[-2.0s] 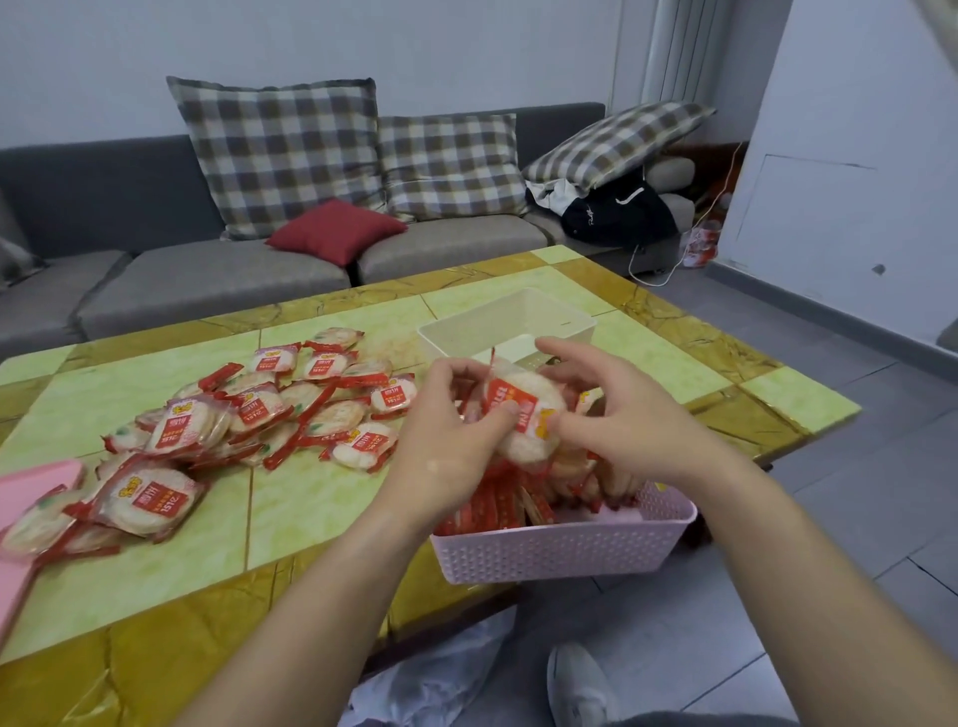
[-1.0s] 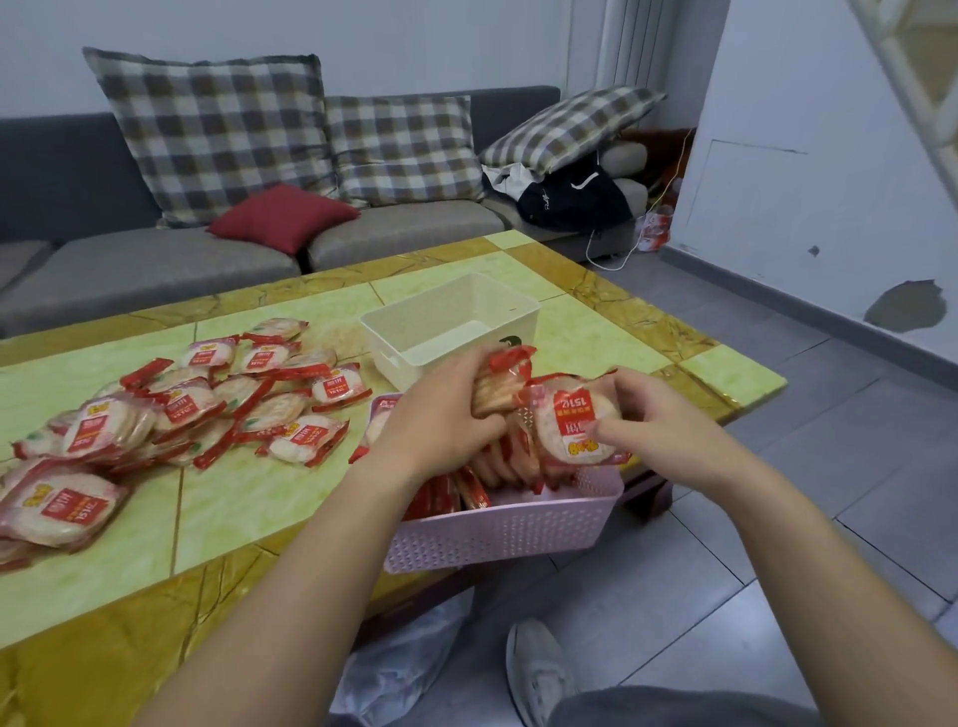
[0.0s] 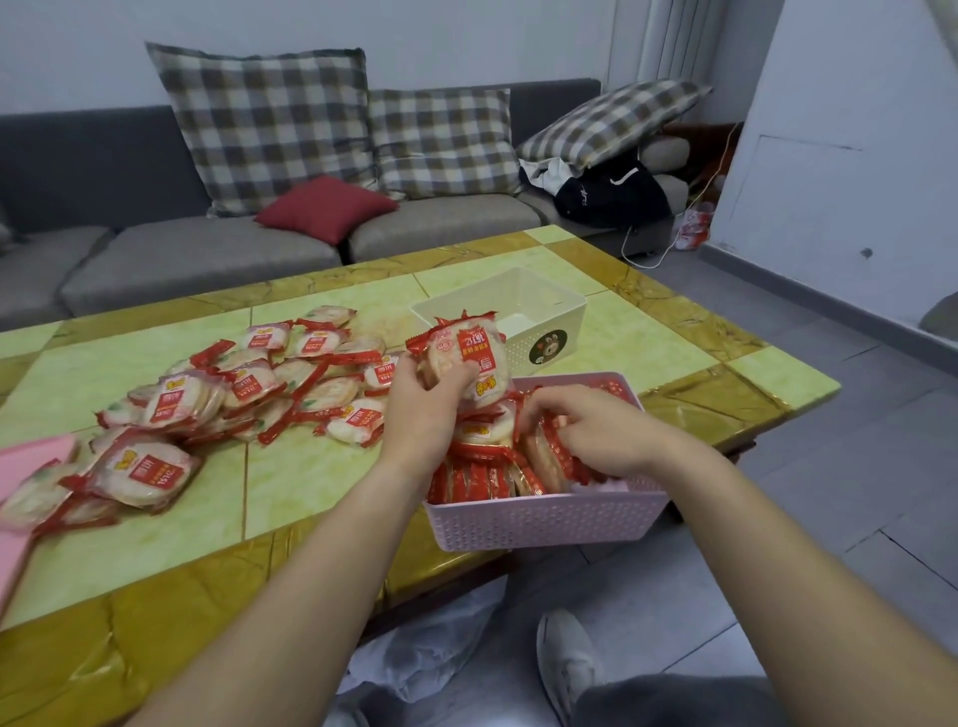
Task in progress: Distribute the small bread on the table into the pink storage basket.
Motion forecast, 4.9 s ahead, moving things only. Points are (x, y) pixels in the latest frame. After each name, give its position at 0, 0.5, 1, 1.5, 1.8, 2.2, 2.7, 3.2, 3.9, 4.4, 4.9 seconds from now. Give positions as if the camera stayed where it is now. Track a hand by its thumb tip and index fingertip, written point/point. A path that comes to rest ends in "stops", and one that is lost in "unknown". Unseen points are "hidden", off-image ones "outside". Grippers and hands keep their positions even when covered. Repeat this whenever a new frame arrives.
red-edged bread packet: (551, 453) (539, 468) hidden hidden hidden hidden hidden hidden hidden hidden hidden
red-edged bread packet: (469, 361) (497, 348) (534, 377) (572, 385) (598, 417) (555, 463) hidden hidden hidden hidden hidden
red-edged bread packet: (443, 354) (463, 344) (502, 362) (522, 370) (504, 370) (475, 365) (545, 364) (592, 368) (621, 412) hidden hidden
red-edged bread packet: (456, 326) (445, 337) (469, 339) (493, 341) (481, 337) (447, 336) (515, 331) (516, 346) (565, 386) (570, 374) (551, 369)
left hand: (475, 359)/(453, 352) (504, 352)/(463, 327) (519, 328)/(519, 346) (574, 371)/(503, 351) (524, 350)/(490, 345) (484, 339)/(458, 341) (570, 356)/(525, 330) (521, 308)/(511, 322) (559, 366)/(572, 373) (560, 348)/(579, 348) (557, 343)/(552, 342)
right hand: (571, 433)/(514, 436) (570, 382)/(554, 382) (554, 381)/(567, 355) (578, 387)/(565, 351) (590, 412)/(578, 370) (548, 461)/(556, 444) (567, 333)/(560, 340) (622, 352)/(619, 342) (599, 391)/(584, 390) (585, 403)/(585, 387) (568, 340)/(567, 308)

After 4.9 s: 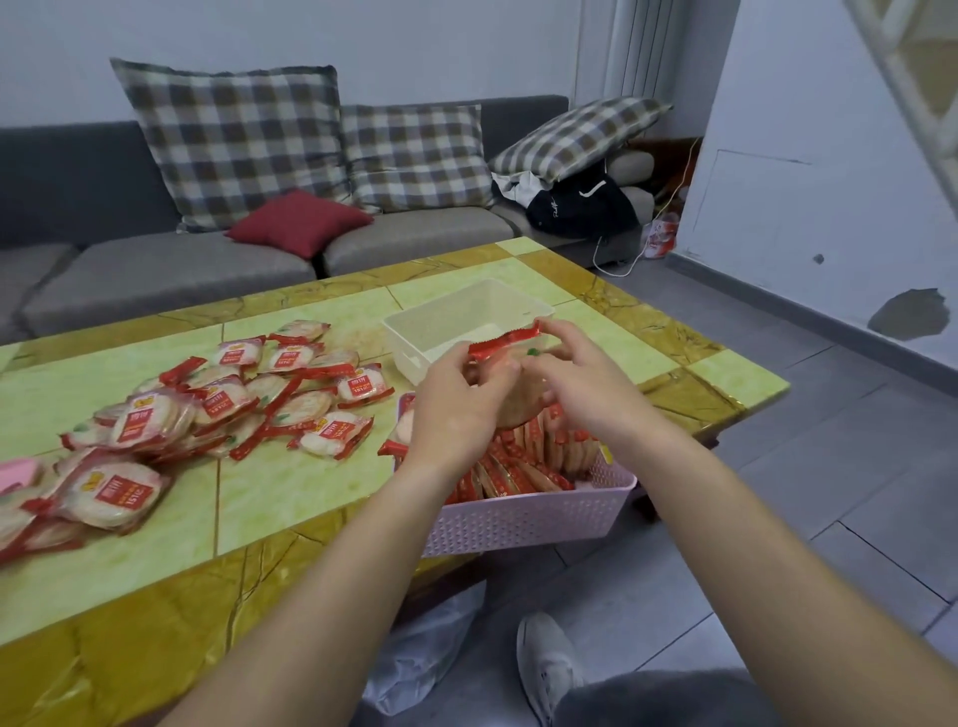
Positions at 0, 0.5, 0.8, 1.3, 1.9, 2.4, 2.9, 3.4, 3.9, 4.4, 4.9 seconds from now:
red-edged bread packet: (512, 376) (567, 437) (527, 466) hidden hidden hidden hidden hidden hidden hidden hidden
red-edged bread packet: (404, 429) (442, 429) (457, 436) (526, 386) (585, 458) (560, 464) hidden hidden hidden hidden hidden
handful of bread packets: hidden hidden hidden hidden hidden hidden hidden hidden (320, 465) (147, 411) (185, 411)
handful of bread packets: hidden hidden hidden hidden hidden hidden (328, 431) (323, 418) (347, 397) (276, 362) (261, 367)
left hand: (516, 351)/(512, 351) (467, 435)/(418, 396) (464, 441)/(420, 396) (555, 408)/(520, 365) (563, 469)/(557, 476) (510, 449)/(504, 424) (298, 456)/(300, 433) (302, 448)/(316, 396) (306, 471)/(310, 415) (147, 394)/(131, 407) (182, 395)/(154, 397)
right hand: (527, 349)/(527, 318) (575, 454)/(582, 423) (534, 460)/(549, 482) (551, 329)/(529, 385) (578, 440)/(569, 423) (574, 437)/(585, 468) (358, 412)/(356, 411) (321, 446)/(331, 416) (330, 396)/(349, 383) (260, 359)/(279, 355) (211, 371)/(229, 377)

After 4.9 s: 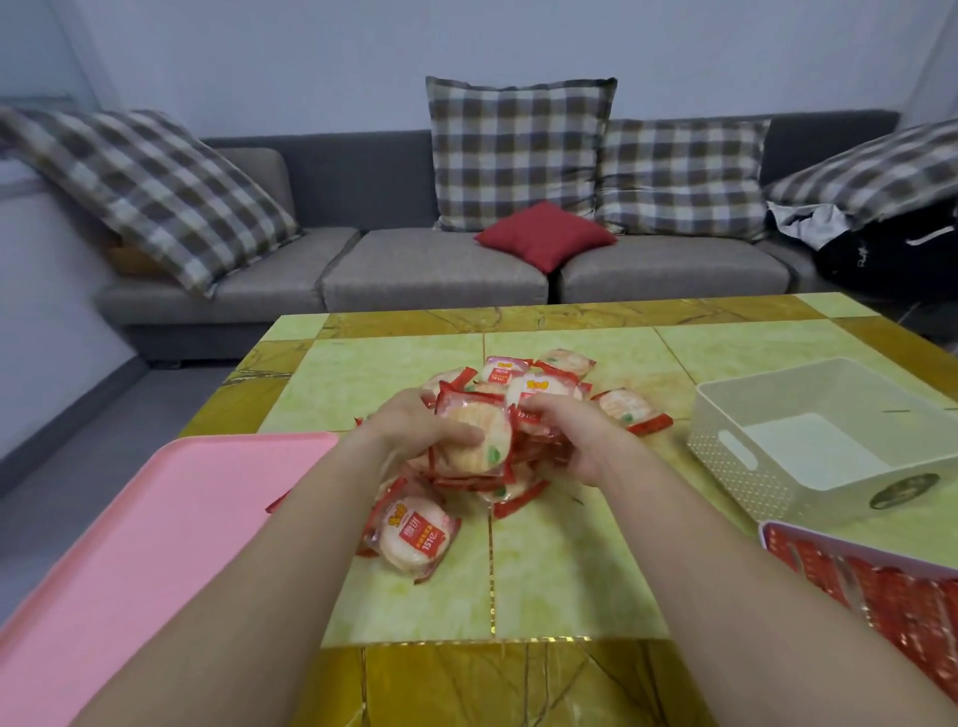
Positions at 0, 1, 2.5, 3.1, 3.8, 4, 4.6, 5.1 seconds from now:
handful of bread packets: (470, 439) (376, 517) (812, 454) stops
handful of bread packets: (545, 408) (475, 492) (854, 427) stops
red-edged bread packet: hidden hidden (479, 461) (541, 416) (933, 603) outside outside outside
red-edged bread packet: hidden hidden (528, 488) (612, 448) outside outside outside outside
left hand: (498, 439)/(452, 420) (384, 509)/(387, 500) (470, 495)/(467, 451) (561, 421)/(545, 441) (930, 602)/(924, 565) outside outside outside
right hand: (511, 408)/(519, 415) (466, 503)/(462, 499) (554, 504)/(546, 500) (626, 448)/(631, 440) outside outside outside outside

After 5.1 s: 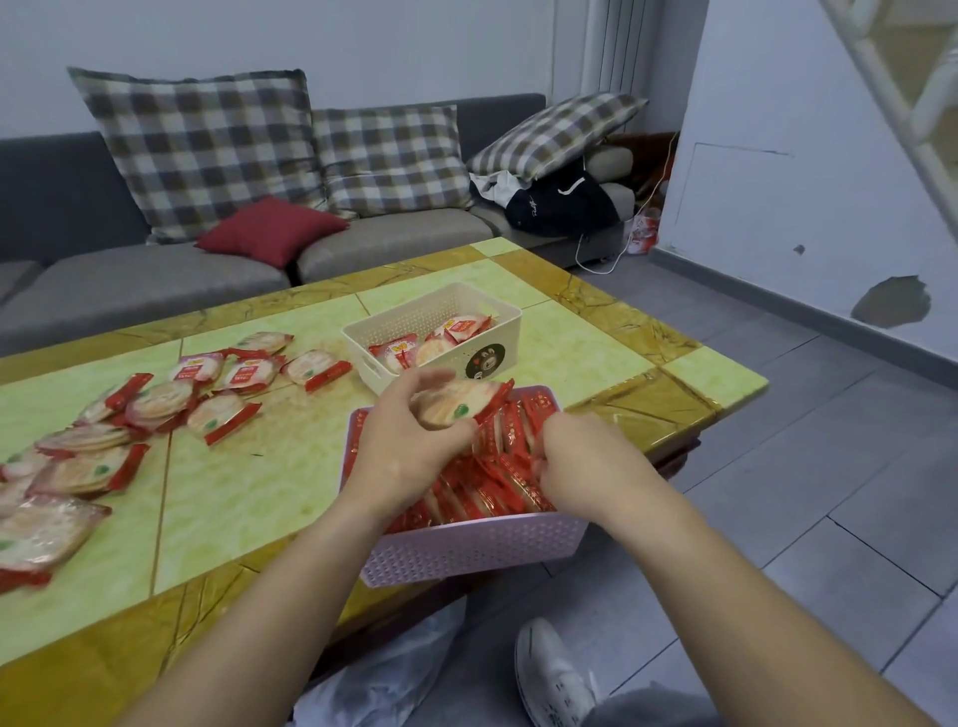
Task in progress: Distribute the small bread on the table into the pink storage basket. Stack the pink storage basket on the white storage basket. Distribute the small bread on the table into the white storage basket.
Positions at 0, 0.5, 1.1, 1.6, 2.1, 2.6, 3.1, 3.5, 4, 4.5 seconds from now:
pink storage basket: (467, 495) (467, 495) (467, 495) (467, 495) (457, 485) (405, 455) (216, 343) (348, 264) (402, 319) (394, 326)
white storage basket: (434, 340) (434, 340) (434, 340) (434, 340) (434, 340) (434, 340) (424, 343) (430, 348) (412, 347) (357, 419)
red-edged bread packet: (457, 405) (519, 399) (583, 446) (559, 465) hidden hidden hidden hidden hidden hidden
left hand: (478, 424)/(461, 376) (508, 384)/(527, 391) (553, 489)/(573, 479) (529, 477)/(544, 480) (560, 467)/(548, 444) (292, 429)/(300, 471) (87, 364)/(111, 398) (289, 268)/(297, 290) (333, 332)/(340, 350) (367, 441)/(363, 411)
right hand: (549, 462)/(549, 479) (534, 326)/(523, 382) (583, 435)/(591, 436) (550, 422)/(584, 458) (553, 445)/(556, 474) (517, 388)/(521, 429) (383, 349)/(400, 338) (386, 391)/(399, 393) (375, 365)/(399, 391) (433, 419)/(438, 411)

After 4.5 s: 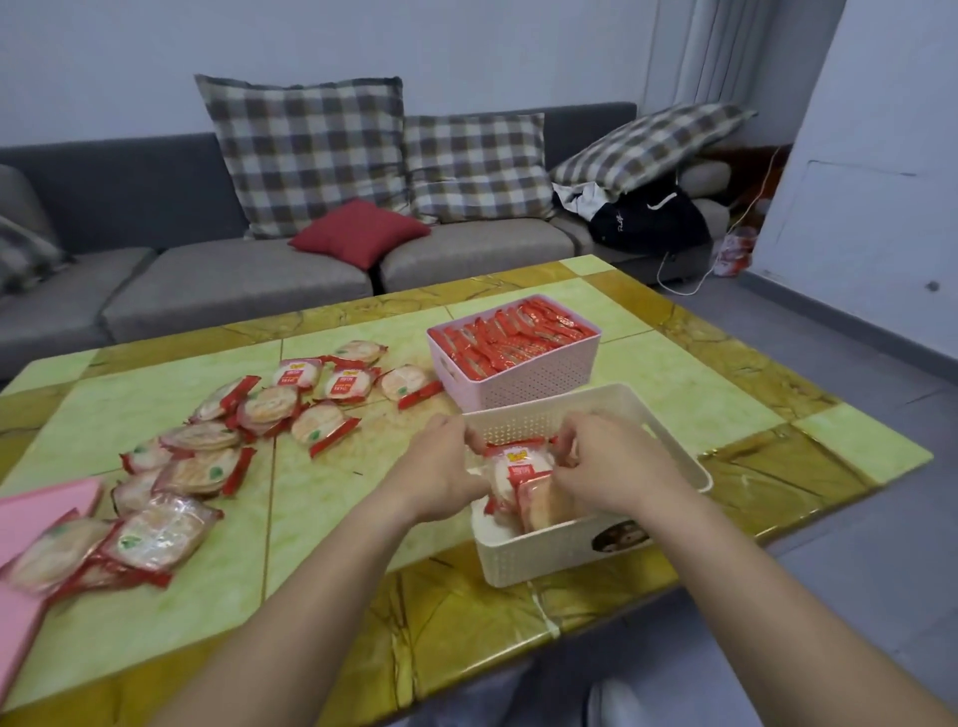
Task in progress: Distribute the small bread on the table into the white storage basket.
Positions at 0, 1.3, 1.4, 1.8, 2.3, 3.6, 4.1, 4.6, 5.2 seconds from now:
red-edged bread packet: (512, 469) (437, 452) (435, 458) (449, 500) (449, 511) (460, 529) hidden hidden hidden
red-edged bread packet: hidden (484, 499) (485, 503) (498, 467) (462, 489) (478, 507) hidden hidden hidden
red-edged bread packet: hidden (536, 537) (536, 537) (536, 537) (536, 537) (539, 534) (501, 484) (497, 501) hidden
red-edged bread packet: hidden hidden hidden hidden hidden hidden hidden (563, 474) (523, 470)
left hand: (481, 483)/(480, 450) (459, 462)/(448, 407) (451, 471)/(445, 422) (458, 500)/(443, 453) (484, 495)/(478, 443) (474, 498)/(488, 456) (512, 501)/(498, 419) (500, 494)/(505, 455) (509, 495)/(495, 428)
right hand: (556, 470)/(559, 460) (504, 489)/(499, 479) (504, 503)/(499, 476) (519, 447)/(496, 445) (495, 471)/(485, 452) (552, 520)/(525, 516) (519, 490)/(484, 471) (584, 464)/(566, 453) (532, 431)/(540, 457)

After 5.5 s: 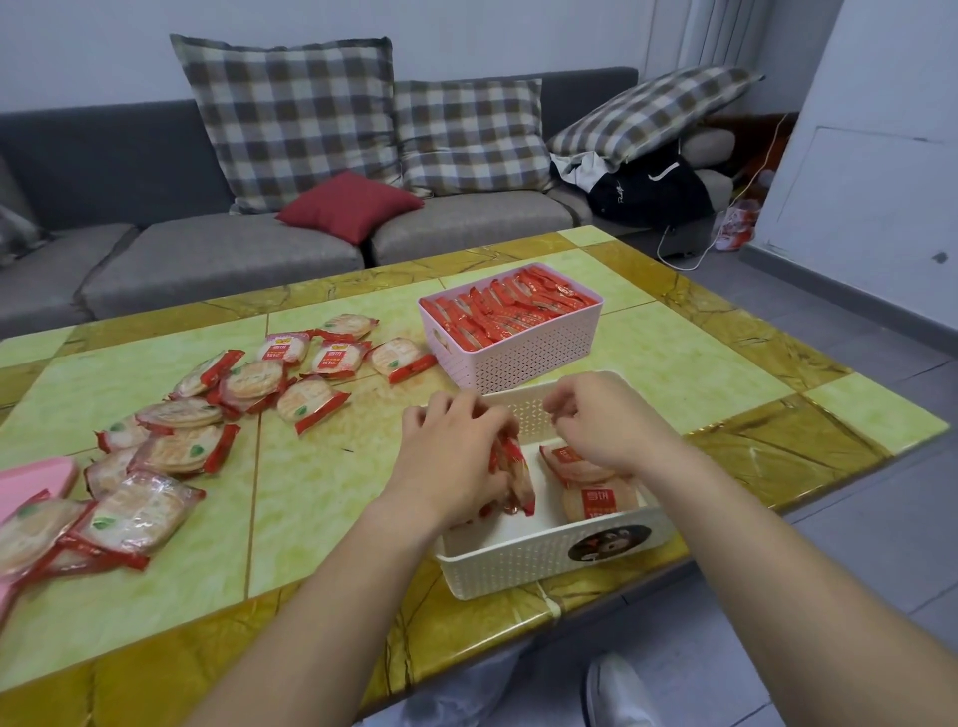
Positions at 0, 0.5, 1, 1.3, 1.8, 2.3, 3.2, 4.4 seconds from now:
red-edged bread packet: (576, 463) (551, 428) (538, 470) (535, 471) (535, 461) hidden hidden hidden
red-edged bread packet: (600, 501) (600, 501) (569, 490) (575, 438) (559, 454) (547, 448) hidden hidden
handful of bread packets: (33, 534) (33, 534) (33, 534) (33, 534) (33, 534) (33, 534) (41, 529) (1, 516)
handful of bread packets: (139, 514) (139, 514) (139, 514) (139, 514) (139, 514) (139, 514) (113, 523) (201, 408)
left hand: (508, 468)/(514, 420) (518, 473)/(513, 416) (543, 470)/(537, 422) (536, 458)/(534, 421) (520, 454)/(513, 397) (541, 461)/(522, 389) (70, 544)/(43, 510) (44, 479)/(84, 491)
right hand: (561, 420)/(541, 415) (540, 403)/(562, 407) (582, 495)/(573, 470) (589, 413)/(562, 411) (545, 420)/(548, 421) (532, 409)/(533, 449) (119, 536)/(193, 469) (205, 412)/(233, 400)

